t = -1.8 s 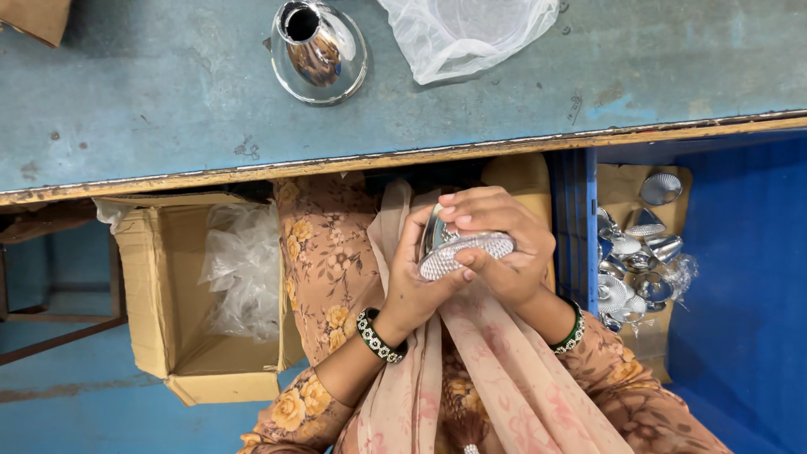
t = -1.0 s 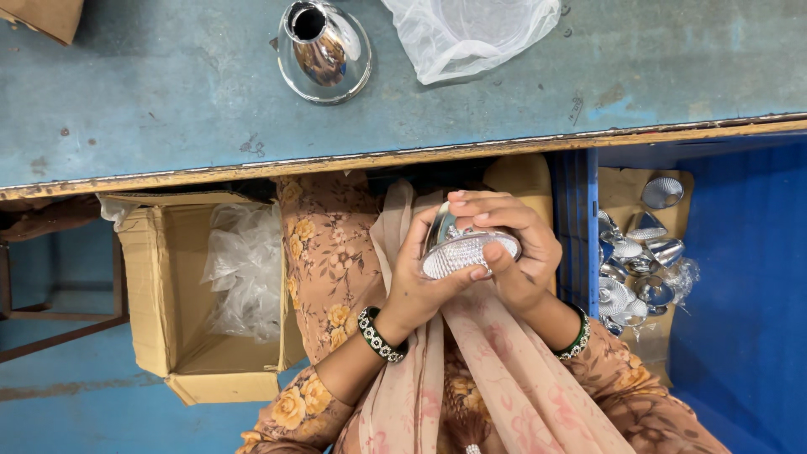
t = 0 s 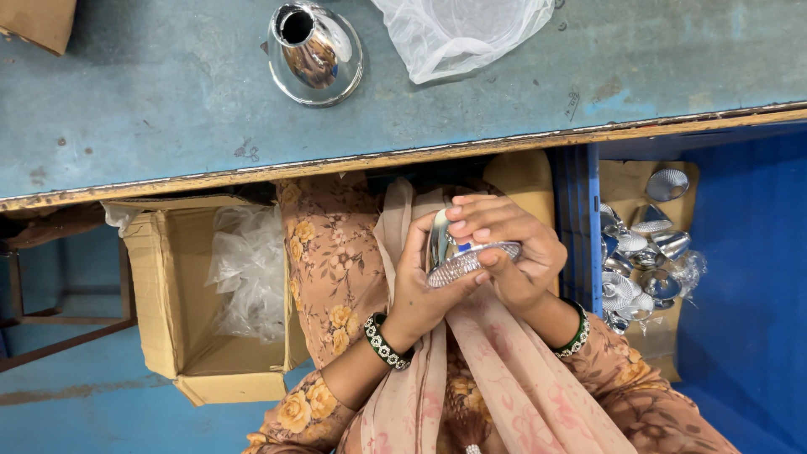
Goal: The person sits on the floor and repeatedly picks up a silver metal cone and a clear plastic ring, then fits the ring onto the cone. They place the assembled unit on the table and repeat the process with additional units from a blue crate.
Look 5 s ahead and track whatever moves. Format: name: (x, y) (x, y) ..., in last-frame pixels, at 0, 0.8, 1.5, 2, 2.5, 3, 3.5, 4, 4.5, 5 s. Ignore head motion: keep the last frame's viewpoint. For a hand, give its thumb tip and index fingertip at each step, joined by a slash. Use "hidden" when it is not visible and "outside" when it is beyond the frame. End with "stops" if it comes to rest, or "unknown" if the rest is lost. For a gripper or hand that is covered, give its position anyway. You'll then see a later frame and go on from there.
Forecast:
silver cone with clear cover: (467, 248) (456, 222) (476, 227) (658, 233) (603, 263) hidden hidden hidden hidden hidden
clear plastic disc: hidden hidden hidden hidden hidden hidden outside outside outside (371, 206)
left hand: (486, 276)/(453, 215) (440, 222)/(481, 225) (427, 257)/(424, 249) (468, 261)/(463, 249) (504, 273)/(502, 253) (475, 265)/(475, 245) (436, 238)/(435, 222) (409, 229)/(406, 216) (415, 232)/(412, 221) (336, 218)/(369, 171)
right hand: (483, 253)/(482, 232) (446, 277)/(475, 188) (479, 257)/(490, 200) (655, 230)/(681, 237) (582, 273)/(621, 251) (611, 265)/(657, 248) (616, 108)/(610, 119) (430, 20)/outside (422, 25)/outside (417, 280)/(405, 158)

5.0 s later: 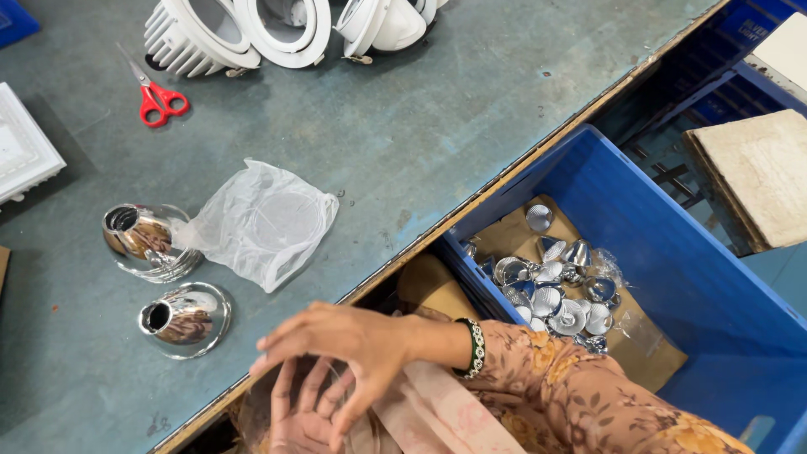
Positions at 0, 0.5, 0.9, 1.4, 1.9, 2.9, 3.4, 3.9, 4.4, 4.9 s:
silver reflector cone: (187, 319) (187, 319) (187, 319) (187, 319) (176, 300) (346, 349) (351, 350) stops
clear plastic disc: (293, 397) (286, 406) (242, 424) (234, 442) (239, 441) (321, 370) (325, 373) (330, 371) stops
left hand: (280, 422)/(294, 365) (267, 414)/(257, 376) (227, 438)/(207, 396) outside/(198, 408) outside/(205, 405) (349, 403)/(286, 355) (358, 406)/(300, 352) (361, 406)/(299, 350) (364, 408)/(305, 350) (367, 409)/(308, 353)
right hand: (341, 438)/(273, 360) (330, 453)/(268, 377) (266, 351)/(252, 283) (206, 370)/(174, 287) (175, 322)/(158, 266) (362, 358)/(343, 315) (368, 364)/(348, 325) (371, 366)/(355, 322) (370, 370)/(353, 329) (371, 371)/(353, 331)

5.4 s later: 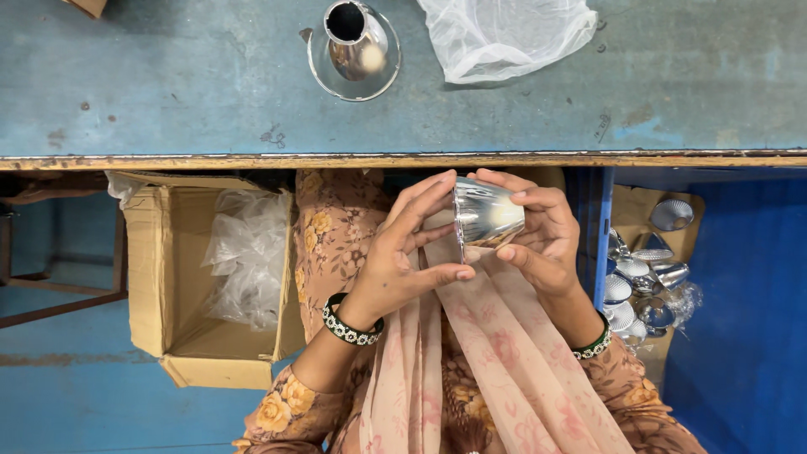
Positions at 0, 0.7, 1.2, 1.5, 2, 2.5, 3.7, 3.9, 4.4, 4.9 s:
silver reflector cone: (485, 216) (470, 221) (482, 231) (479, 232) (466, 230) (472, 247) (622, 313) (597, 325) hidden hidden
clear plastic disc: (458, 219) (465, 235) (486, 247) (482, 251) (467, 240) (475, 262) (619, 314) (594, 325) hidden hidden
left hand: (470, 278)/(452, 181) (487, 261)/(449, 190) (475, 260)/(463, 201) (473, 260)/(470, 203) (454, 246)/(447, 200) (470, 263)/(475, 223) (494, 282)/(499, 248) (499, 283)/(509, 249) (488, 275)/(497, 245) (455, 247)/(460, 224)
right hand: (503, 248)/(515, 200) (474, 242)/(493, 195) (501, 245)/(504, 211) (489, 249)/(496, 224) (517, 230)/(513, 223) (476, 259)/(486, 237) (635, 313)/(649, 304) (600, 322)/(617, 315) (607, 298)/(622, 298) (691, 222)/(668, 233)

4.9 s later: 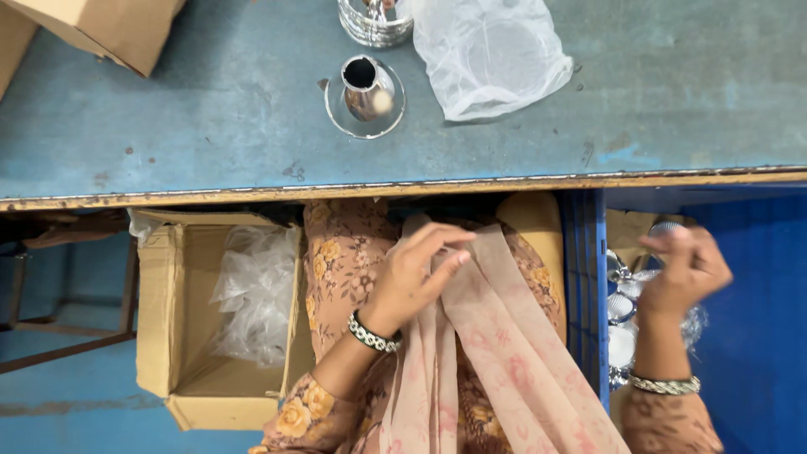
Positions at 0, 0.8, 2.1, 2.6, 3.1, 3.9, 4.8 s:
silver reflector cone: (364, 95) (462, 34) (648, 84) (634, 93) (551, 108) (568, 130) (483, 215)
clear plastic disc: (503, 52) (503, 52) (503, 52) (444, 165) (500, 215) (455, 229) (454, 220)
left hand: (466, 256)/(469, 236) (450, 265)/(453, 245) (536, 44)/outside (397, 162)/(430, 92) (479, 247)/(472, 202) (462, 282)/(443, 185) (460, 265)/(437, 183)
right hand: (678, 231)/(660, 243) (511, 52)/(518, 39) (699, 99)/(672, 64) (682, 101)/(644, 91) (623, 120)/(577, 137) (630, 145)/(596, 129) (504, 233)/(505, 231)

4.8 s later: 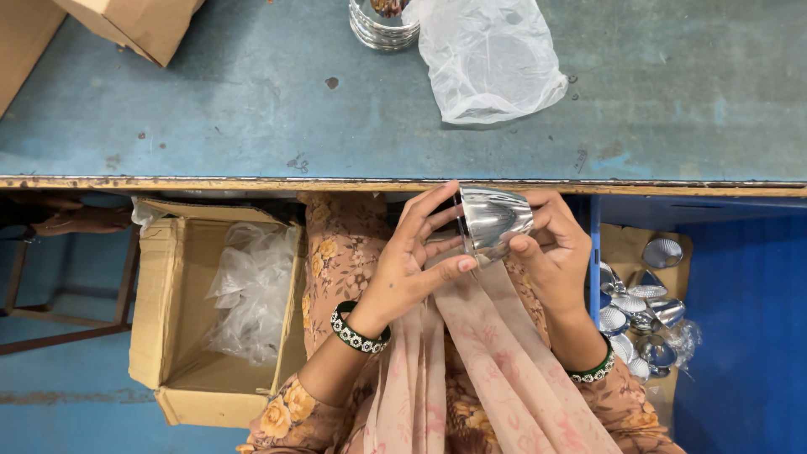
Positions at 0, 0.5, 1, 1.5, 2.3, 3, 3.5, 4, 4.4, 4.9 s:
silver reflector cone: (493, 222) (496, 220) (491, 226) (479, 237) (488, 244) (487, 246) (478, 255) stops
clear plastic disc: (464, 224) (469, 225) (465, 231) (477, 244) (491, 266) (489, 268) (485, 274) stops
left hand: (470, 267)/(452, 186) (474, 272)/(459, 190) (478, 279)/(457, 192) (485, 277)/(480, 217) (483, 277)/(464, 241) (485, 281)/(464, 246) (483, 288)/(461, 234) (481, 293)/(455, 243) stops
right hand: (515, 239)/(515, 238) (512, 239)/(515, 241) (509, 245)/(531, 208) (477, 249)/(489, 205) (486, 270)/(495, 242) (497, 272)/(495, 249) (495, 275)/(490, 251) (490, 278)/(501, 256) (492, 280)/(503, 258) (497, 275)/(502, 254)

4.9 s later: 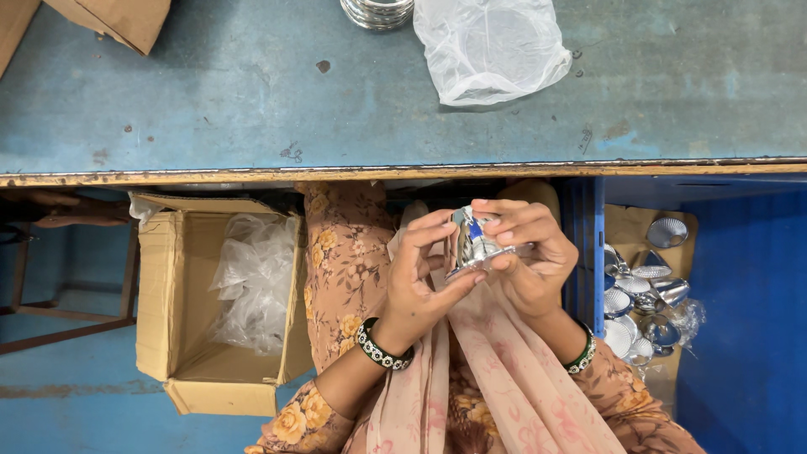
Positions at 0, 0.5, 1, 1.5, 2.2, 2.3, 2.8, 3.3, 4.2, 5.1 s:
silver reflector cone: (478, 242) (482, 237) (479, 248) (534, 291) hidden hidden hidden hidden hidden hidden
clear plastic disc: (487, 260) (488, 252) (485, 264) (535, 297) hidden hidden hidden hidden hidden hidden
clear plastic disc: (501, 42) (501, 42) (501, 42) (501, 42) (501, 42) (501, 42) (501, 42) (501, 42) (501, 42) outside
left hand: (481, 278)/(449, 224) (470, 264)/(461, 215) (477, 273)/(470, 233) (507, 315)/(503, 228) (517, 294)/(520, 252) (516, 288)/(519, 246) (482, 262)/(484, 232) (432, 264)/(431, 239) (435, 232)/(435, 193) (517, 50)/outside
right hand: (495, 262)/(501, 239) (502, 262)/(509, 208) (485, 268)/(487, 244) (550, 303)/(548, 257) (593, 302)/(606, 292) (594, 301)/(603, 288) (719, 204)/(691, 227) outside outside outside

